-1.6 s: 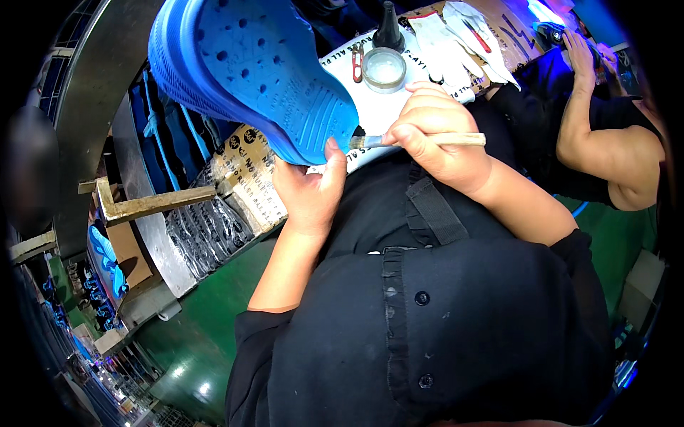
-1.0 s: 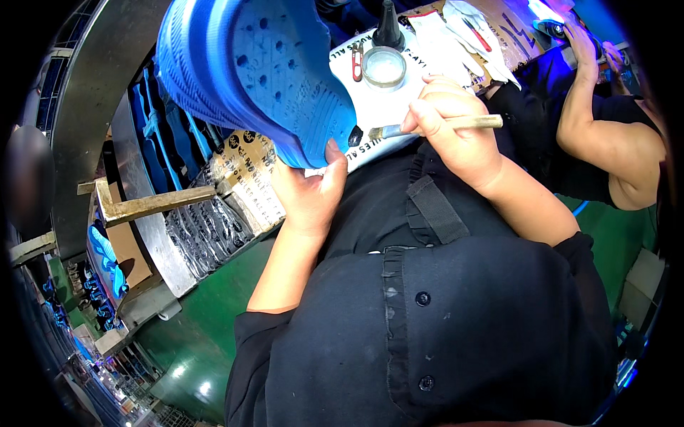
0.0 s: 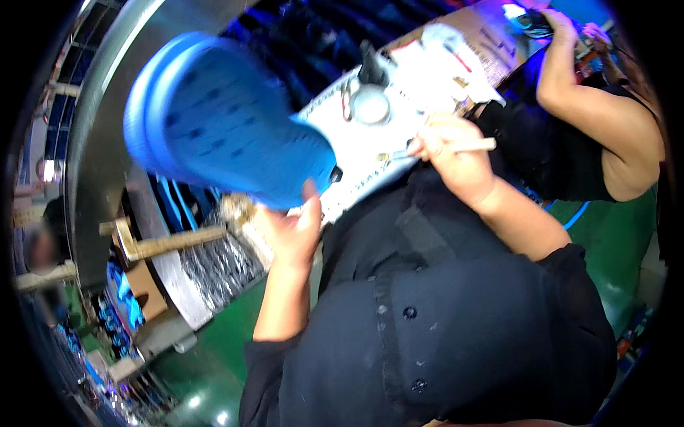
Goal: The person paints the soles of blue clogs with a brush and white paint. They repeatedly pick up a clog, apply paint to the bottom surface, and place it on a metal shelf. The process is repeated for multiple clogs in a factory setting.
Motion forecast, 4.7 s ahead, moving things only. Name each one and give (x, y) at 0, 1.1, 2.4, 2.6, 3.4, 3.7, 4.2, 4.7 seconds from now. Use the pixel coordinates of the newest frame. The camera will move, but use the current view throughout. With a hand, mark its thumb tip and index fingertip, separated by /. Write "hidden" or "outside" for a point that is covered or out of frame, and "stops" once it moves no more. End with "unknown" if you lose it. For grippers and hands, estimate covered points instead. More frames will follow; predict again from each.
wooden-handled paintbrush: (440, 149) (477, 114) hidden hidden hidden (524, 8) (459, 87) (431, 136)
left hand: (307, 185)/(286, 172) (113, 17)/(109, 20) (124, 39)/(118, 45) (123, 39)/(117, 45) (134, 28)/(129, 28) (153, 6)/(153, 4) (138, 17)/(129, 37) (136, 37)/(130, 56)
right hand: (418, 140)/(417, 152) (475, 96)/(460, 114) unknown

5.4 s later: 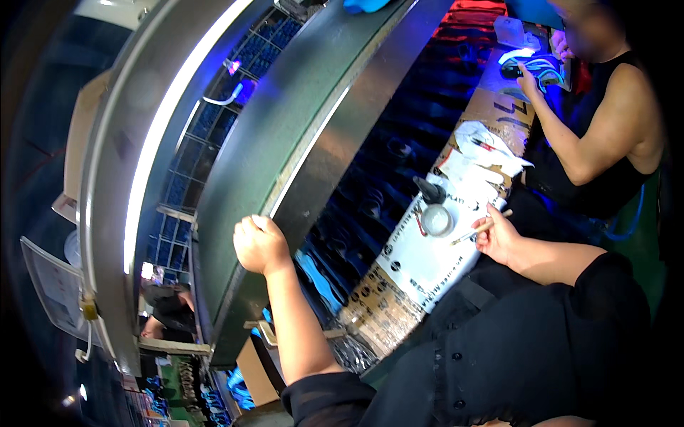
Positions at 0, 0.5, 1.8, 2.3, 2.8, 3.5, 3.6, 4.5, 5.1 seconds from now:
wooden-handled paintbrush: (481, 227) (484, 230) (491, 210) (499, 220) (479, 233) (468, 242) (468, 243) (485, 230) (481, 234)
left hand: (257, 216)/(257, 223) (256, 217)/(257, 225) (339, 266)/(335, 246) (228, 227)/(228, 241) (239, 221)/(238, 236) stops
right hand: (489, 206)/(475, 226) (489, 207)/(478, 228) (496, 191)/(485, 208) (502, 200)/(490, 218) (481, 212)/(469, 232) (471, 220)/(459, 242) (472, 220)/(460, 242) (488, 208)/(476, 229) (483, 212)/(473, 233)

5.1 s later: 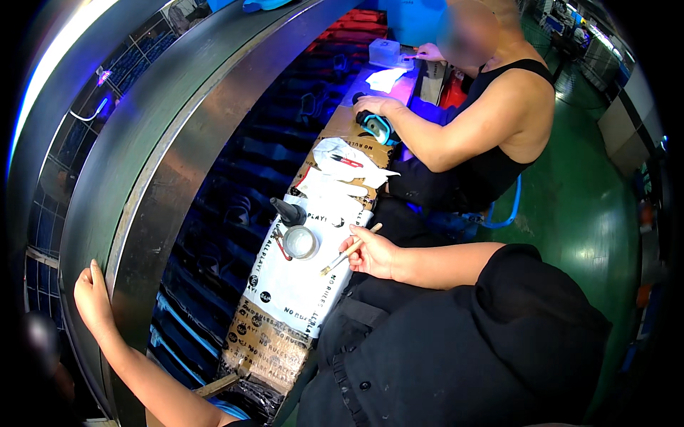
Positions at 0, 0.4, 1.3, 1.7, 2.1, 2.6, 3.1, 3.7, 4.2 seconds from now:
wooden-handled paintbrush: (352, 249) (352, 247) (350, 247) (325, 249) (343, 234) (331, 244) (329, 252) (350, 243) (328, 260)
blue clog sole: hidden hidden hidden outside outside (220, 416) (287, 424) (263, 327) (263, 327)
blue clog sole: hidden hidden hidden hidden hidden (227, 407) (280, 396) (270, 348) (270, 348)
left hand: (90, 262)/(94, 286) (88, 263)/(91, 287) (90, 262)/(91, 273) (92, 258)/(97, 270) (222, 345)/(213, 345) (242, 423)/(247, 421) outside (291, 367)/(298, 368) outside
right hand: (350, 227)/(342, 250) (351, 226)/(343, 247) (348, 227)/(346, 245) (325, 221)/(326, 241) (343, 208)/(342, 228) (329, 218)/(329, 238) (328, 226)/(330, 244) (351, 216)/(350, 236) (325, 233)/(326, 253)

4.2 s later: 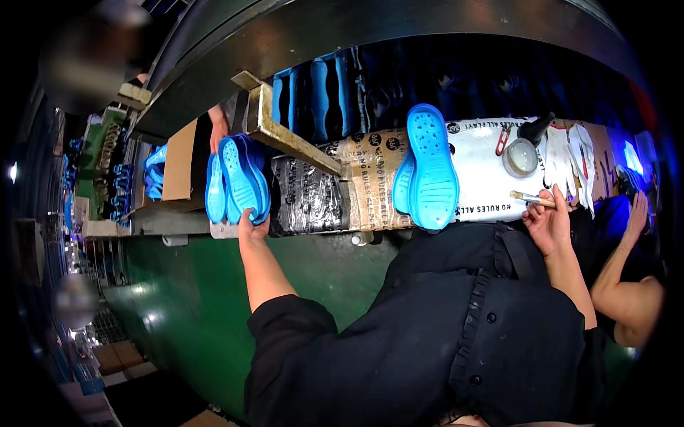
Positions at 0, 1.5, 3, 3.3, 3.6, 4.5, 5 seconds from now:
wooden-handled paintbrush: (534, 200) (550, 163) (557, 202) (561, 201) (561, 200) (556, 207) (554, 206)
blue clog sole: (432, 167) (429, 163) (474, 93) (476, 94) (473, 94) (454, 94) (451, 91)
blue clog sole: (242, 179) (466, 173) stops
blue clog sole: (258, 171) (491, 183) stops
left hand: (247, 205)/(252, 208) (399, 195)/(390, 189) (499, 176)/(489, 153) (496, 179)/(488, 157) (493, 181)/(485, 158) (496, 180)/(481, 152) (493, 179)/(477, 146)
right hand: (554, 185)/(542, 195) (547, 152)/(540, 160) (551, 192)/(546, 194) (555, 191)/(550, 196) (557, 190)/(548, 193) (554, 194)/(541, 201) (553, 191)/(541, 199)

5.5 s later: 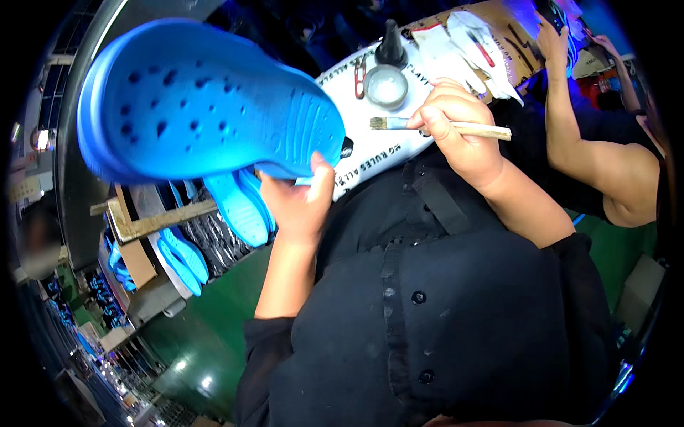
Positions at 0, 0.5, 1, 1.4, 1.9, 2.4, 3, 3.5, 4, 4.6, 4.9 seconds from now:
wooden-handled paintbrush: (440, 127) (502, 114) (498, 111) (448, 106) (446, 79) (417, 67) (418, 78) (424, 122) (420, 125) (420, 132) (428, 125)
blue clog sole: (214, 107) outside hidden hidden hidden hidden hidden hidden hidden hidden hidden
blue clog sole: (237, 208) (237, 208) (237, 208) (230, 198) (235, 196) (241, 194) (228, 162) (232, 82) (229, 75) (232, 80) (229, 82)
left hand: (318, 157)/(291, 139) outside (347, 44)/(344, 35) (236, 224)/(224, 218) (230, 219)/(233, 212) (251, 223)/(259, 212) (281, 185)/(269, 178) (321, 142)/(296, 124) stops
right hand: (420, 114)/(419, 125) (498, 98)/(485, 110) (494, 95)/(479, 106) (443, 91)/(429, 107) (435, 65)/(428, 80) (401, 59)/(402, 71) (408, 63)/(406, 78) (410, 109)/(402, 120) (400, 116)/(402, 125) (405, 120)/(401, 131) (408, 112)/(409, 127)

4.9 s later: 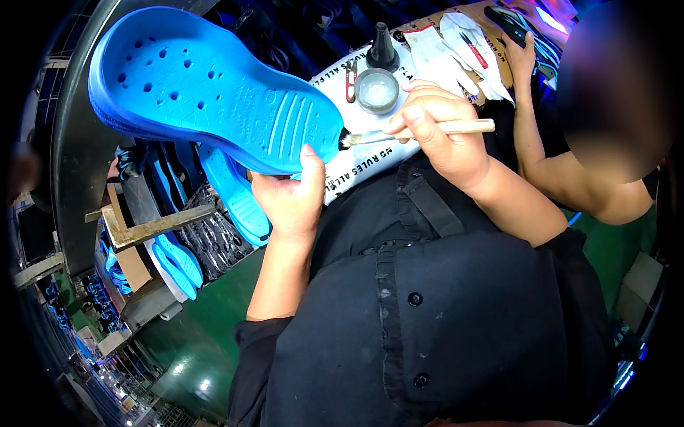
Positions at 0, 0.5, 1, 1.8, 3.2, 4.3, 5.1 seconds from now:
wooden-handled paintbrush: (418, 132) (410, 141) (431, 122) (447, 135) (492, 121) (393, 83) (407, 144)
blue clog sole: (281, 159) (281, 159) (281, 159) (281, 159) (281, 159) (274, 163) (218, 104)
blue clog sole: (216, 94) (217, 94) (232, 86) (232, 69) hidden hidden hidden
left hand: (307, 149)/(282, 129) (311, 148)/(280, 127) (312, 145)/(285, 126) (321, 143)/(294, 119) (336, 66)/(327, 56) (270, 196)/(274, 189) (314, 155)/(285, 139)
right hand: (397, 119)/(398, 133) (386, 129)/(391, 138) (402, 110)/(407, 125) (421, 124)/(422, 133) (493, 101)/(475, 118) (379, 81)/(386, 84) (384, 137)/(384, 145)

